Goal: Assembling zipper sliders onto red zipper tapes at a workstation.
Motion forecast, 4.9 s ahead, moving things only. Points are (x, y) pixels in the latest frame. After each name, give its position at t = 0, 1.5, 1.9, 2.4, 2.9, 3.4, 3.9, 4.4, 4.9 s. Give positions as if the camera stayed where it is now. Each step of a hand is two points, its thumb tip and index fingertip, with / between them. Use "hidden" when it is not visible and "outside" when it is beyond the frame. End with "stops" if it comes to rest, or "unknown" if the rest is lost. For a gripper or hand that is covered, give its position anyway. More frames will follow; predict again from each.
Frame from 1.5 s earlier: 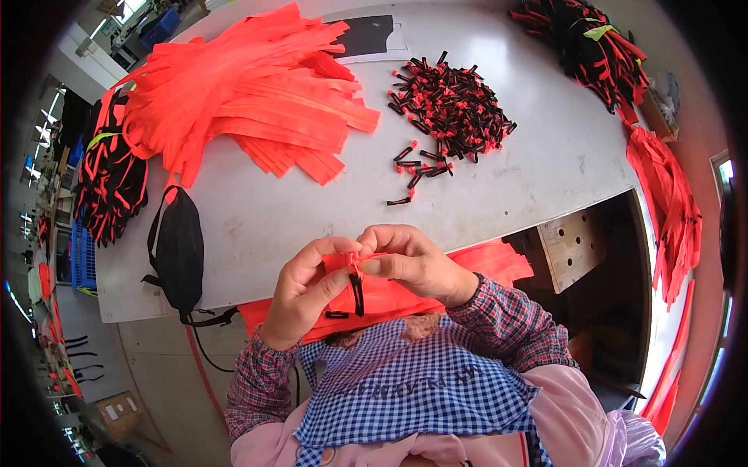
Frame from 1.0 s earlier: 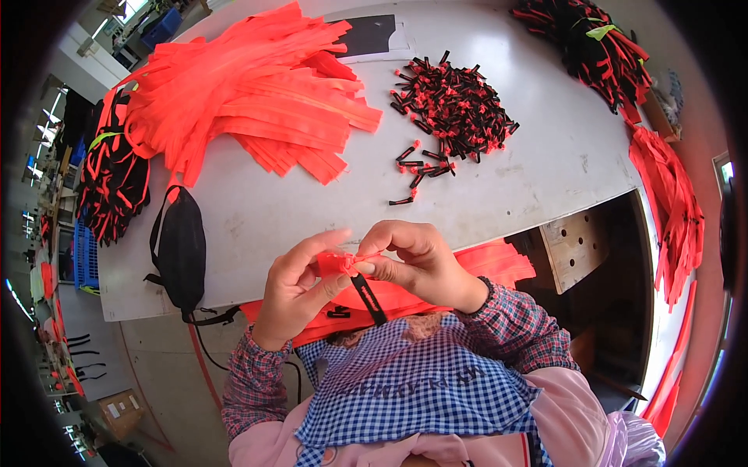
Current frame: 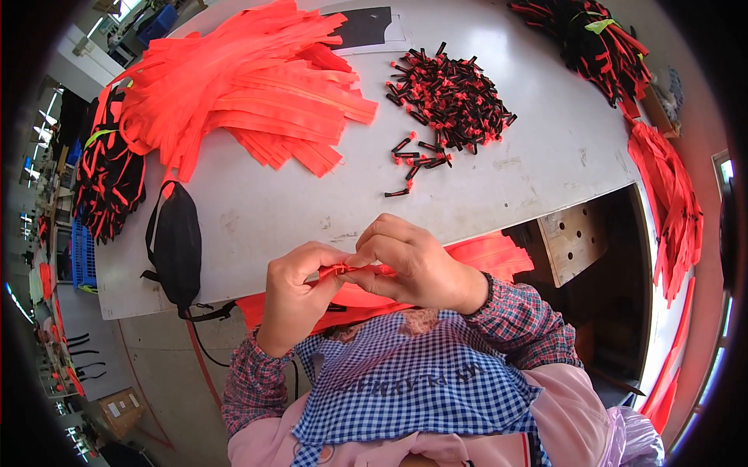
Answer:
red zipper tape: (356, 298) (302, 275) (288, 243) (383, 152) (379, 211) (361, 246) (346, 252) (349, 253) (354, 236)
zipper slider with black pull: (341, 271) (304, 248) (331, 195) (513, 44) (389, 153) hidden hidden hidden hidden
zipper slider with black pull: hidden (321, 288) (306, 300) (368, 245) (389, 271) (392, 225) (382, 178) (372, 131) (361, 85)
left hand: (342, 272)/(347, 262) (313, 211)/(328, 173) (323, 197)/(323, 176) (344, 243)/(350, 230) (364, 254)/(369, 253) (345, 294)/(346, 289) (348, 301)/(346, 295) (359, 327)/(354, 328) (361, 332)/(361, 320)
right hand: (356, 283)/(358, 264) outside/(372, 1) outside (550, 10)/outside (363, 248)/(368, 243) (381, 156)/(361, 165) (346, 169)/(333, 181) (336, 133)/(327, 143) (336, 95)/(327, 101)

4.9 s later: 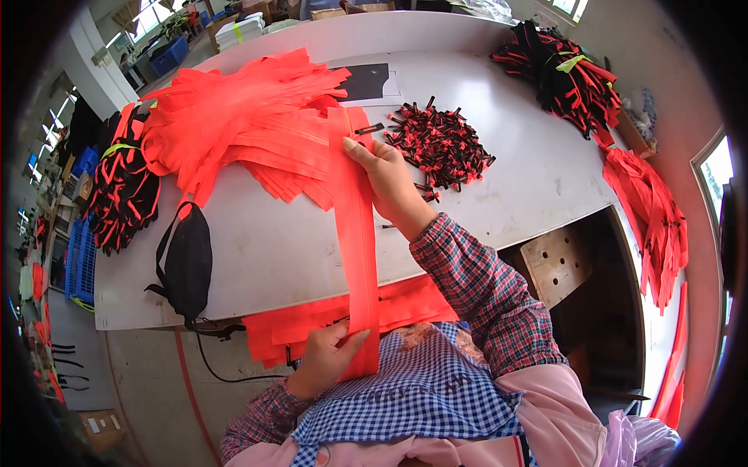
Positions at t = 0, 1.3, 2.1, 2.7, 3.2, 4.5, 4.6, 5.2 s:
red zipper tape: (359, 251) (388, 327) stops
red zipper tape: hidden hidden (209, 154) (331, 180) (365, 222) (357, 283) (355, 277) (352, 262)
left hand: (364, 332)/(363, 324) (276, 316)/(251, 298) (220, 161)/(216, 158) (330, 249)/(322, 238) (328, 262)/(330, 253) (364, 252)/(364, 242) (357, 249)/(358, 241) (345, 233)/(345, 225)
right hand: (351, 136)/(343, 140) (402, 217)/(393, 204) (431, 230)/(426, 221) (327, 208)/(320, 209) (380, 195)/(370, 192) (384, 225)/(381, 232) (392, 214)/(394, 216) (422, 204)/(419, 200)

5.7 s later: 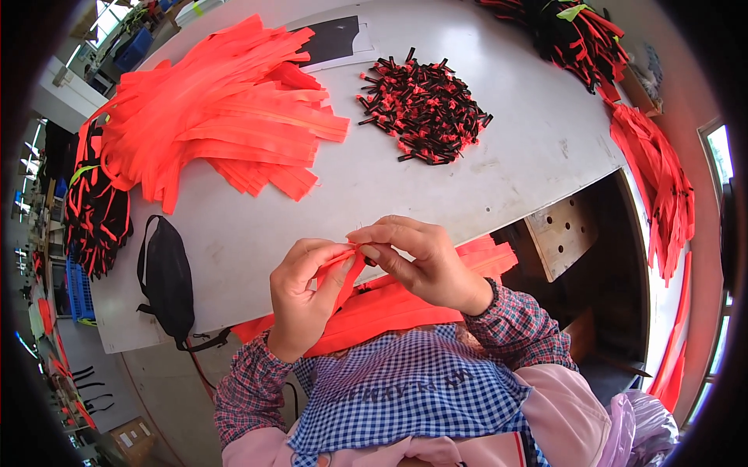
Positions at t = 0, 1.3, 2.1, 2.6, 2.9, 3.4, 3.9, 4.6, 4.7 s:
red zipper tape: (341, 284) (326, 299) (339, 316) (330, 304) (342, 316) (344, 320) (340, 320) (342, 307) (369, 288)
zipper slider with black pull: (369, 258) (346, 271) (345, 289) (341, 272) (343, 285) (345, 293) (360, 302) (362, 306) (367, 320)
left hand: (345, 261)/(348, 246) (331, 259)/(335, 229) (337, 271)/(345, 248) (337, 277)/(339, 258) (340, 291)/(344, 277) (342, 294)/(348, 284) (356, 288)/(357, 277) (360, 291)/(367, 286) (366, 309)/(368, 291)
right hand: (371, 257)/(354, 240) (363, 255)/(349, 255) (356, 261)/(355, 270) (351, 278)/(344, 258) (350, 299)/(347, 277) (352, 306)/(349, 284) (355, 297)/(362, 286) (413, 172)/(401, 181) (473, 119)/(463, 101)

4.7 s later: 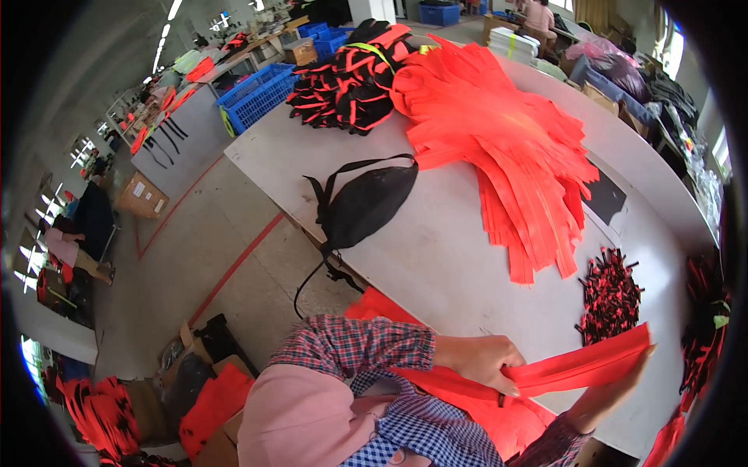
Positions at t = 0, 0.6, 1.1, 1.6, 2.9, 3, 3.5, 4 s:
red zipper tape: (514, 381) (485, 360) (520, 370) (516, 363) (506, 381) (508, 382) (510, 385) (521, 386)
zipper slider with black pull: (501, 397) (495, 391) (529, 398) (527, 394) hidden hidden hidden hidden
zipper slider with black pull: hidden hidden hidden hidden (578, 324) (579, 324) (581, 327) (549, 367)
left hand: (517, 392)/(517, 382) (412, 278)/(413, 272) (508, 332)/(531, 300) (507, 328)/(518, 313) (481, 301)/(481, 289) (485, 301)/(484, 291) (497, 314)/(497, 304) (523, 350)/(533, 342)
right hand: (642, 352)/(644, 337) (576, 441)/(579, 446) (521, 336)/(529, 315) (523, 332)/(523, 326) (582, 322)/(584, 326) (583, 324)/(585, 327) (591, 330)/(588, 331) (536, 372)/(548, 365)

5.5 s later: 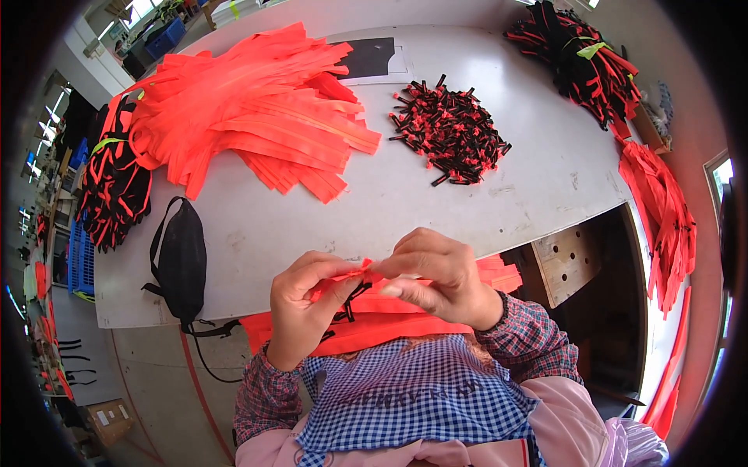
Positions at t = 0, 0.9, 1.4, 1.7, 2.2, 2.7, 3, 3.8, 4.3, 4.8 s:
red zipper tape: (380, 301) (368, 306) (360, 308) (360, 313) (363, 318) (361, 319) (359, 319) (353, 312) (368, 332) (371, 331)
zipper slider with black pull: (359, 288) (342, 295) (361, 290) (343, 283) (339, 296) (339, 294) (341, 290) (358, 291) (369, 320) (365, 311)
left hand: (354, 280)/(355, 268) (334, 271)/(343, 245) (344, 279)/(341, 246) (341, 289)/(342, 275) (340, 296)/(346, 286) (345, 292)/(346, 284) (349, 290)/(347, 288) (334, 279)/(340, 271) (356, 313)/(362, 306) (354, 301)/(363, 295)
right hand: (376, 299)/(371, 261) (356, 269)/(354, 275) (355, 279)/(350, 267) (352, 296)/(347, 275) (352, 306)/(349, 290) (351, 305)/(359, 295) (351, 299)/(358, 287) (339, 279)/(343, 268) (360, 302)/(361, 310) (366, 298)/(365, 305)

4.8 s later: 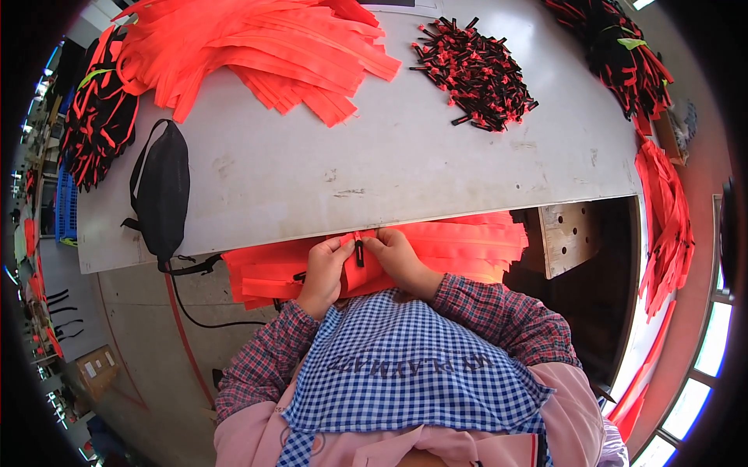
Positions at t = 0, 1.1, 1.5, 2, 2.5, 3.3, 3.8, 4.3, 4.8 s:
red zipper tape: (365, 274) (344, 222) (336, 182) (388, 260) stops
red zipper tape: hidden hidden hidden hidden hidden (270, 35) (344, 152) (309, 181) (309, 189)
zipper slider with black pull: hidden hidden (252, 272) (344, 266) (344, 266) (344, 266) (344, 266) (344, 266) hidden
zipper slider with black pull: (359, 251) (407, 213) (277, 264) (356, 263) stops
left hand: (350, 240)/(360, 234) (355, 243)/(362, 211) (251, 260)/(245, 246) outside unknown
right hand: (364, 237)/(361, 246) outside (662, 86)/(632, 59) (507, 223)/(509, 215) (458, 193)/(459, 186) (426, 182)/(427, 175) (377, 170)/(373, 158) (398, 195)/(391, 185) (394, 194)/(385, 209)

